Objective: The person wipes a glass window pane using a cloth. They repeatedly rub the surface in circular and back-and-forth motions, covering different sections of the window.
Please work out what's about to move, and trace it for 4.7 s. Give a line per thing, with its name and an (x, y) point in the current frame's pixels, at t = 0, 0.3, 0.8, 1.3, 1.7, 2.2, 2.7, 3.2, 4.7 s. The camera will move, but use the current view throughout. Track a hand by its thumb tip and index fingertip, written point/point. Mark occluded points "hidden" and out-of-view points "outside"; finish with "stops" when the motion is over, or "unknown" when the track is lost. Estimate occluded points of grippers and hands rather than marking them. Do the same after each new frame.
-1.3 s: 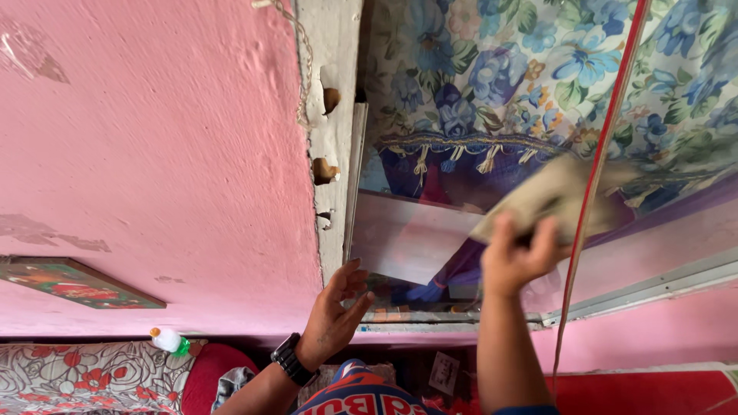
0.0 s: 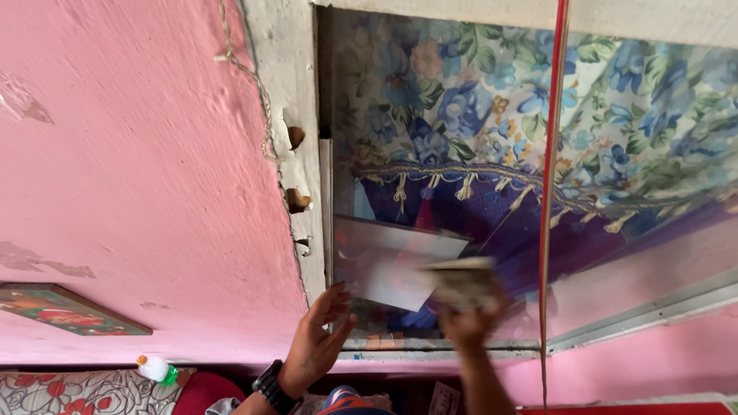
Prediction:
beige wiping cloth: (464, 284) (557, 267) (560, 267) (428, 273) (483, 222) (416, 251) (362, 278) (371, 244) (368, 258)
left hand: (353, 318)/(342, 283) (351, 320)/(337, 283) (346, 319)/(336, 284) (341, 324)/(332, 285) (332, 331)/(328, 291) (327, 341)/(329, 300) (355, 330)/(357, 303) (398, 299)/(379, 271) (394, 290)/(373, 269)
right hand: (445, 290)/(460, 282) (505, 271)/(530, 269) (516, 269)/(544, 268) (412, 280)/(430, 269) (440, 242)/(463, 240) (387, 269)/(412, 262) (356, 300)/(361, 283) (384, 331)/(398, 304) (396, 340)/(405, 314)

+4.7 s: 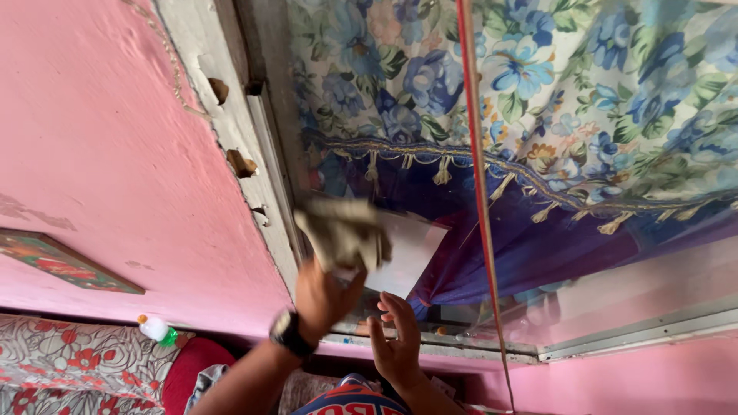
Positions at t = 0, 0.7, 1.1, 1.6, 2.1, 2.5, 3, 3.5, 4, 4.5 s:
beige wiping cloth: (344, 234) (360, 272) (412, 209) (431, 222) (416, 274) (489, 205) (485, 183) (642, 395) (397, 332) (343, 351)
left hand: (368, 268)/(348, 246) (369, 302)/(340, 254) (402, 257)/(371, 196) (425, 273)/(405, 208) (412, 303)/(406, 255) (464, 253)/(474, 190) (429, 264)/(427, 214) (394, 329)/(393, 278) (363, 363)/(376, 345) (346, 362)/(353, 334)
right hand: (373, 320)/(383, 295) (368, 314)/(389, 289) (376, 319)/(399, 297) (596, 356)/(609, 365) (546, 311)/(554, 307) (453, 256)/(481, 226) (447, 217)/(472, 196) (571, 345)/(629, 363) (389, 351)/(425, 321) (347, 353)/(346, 339)

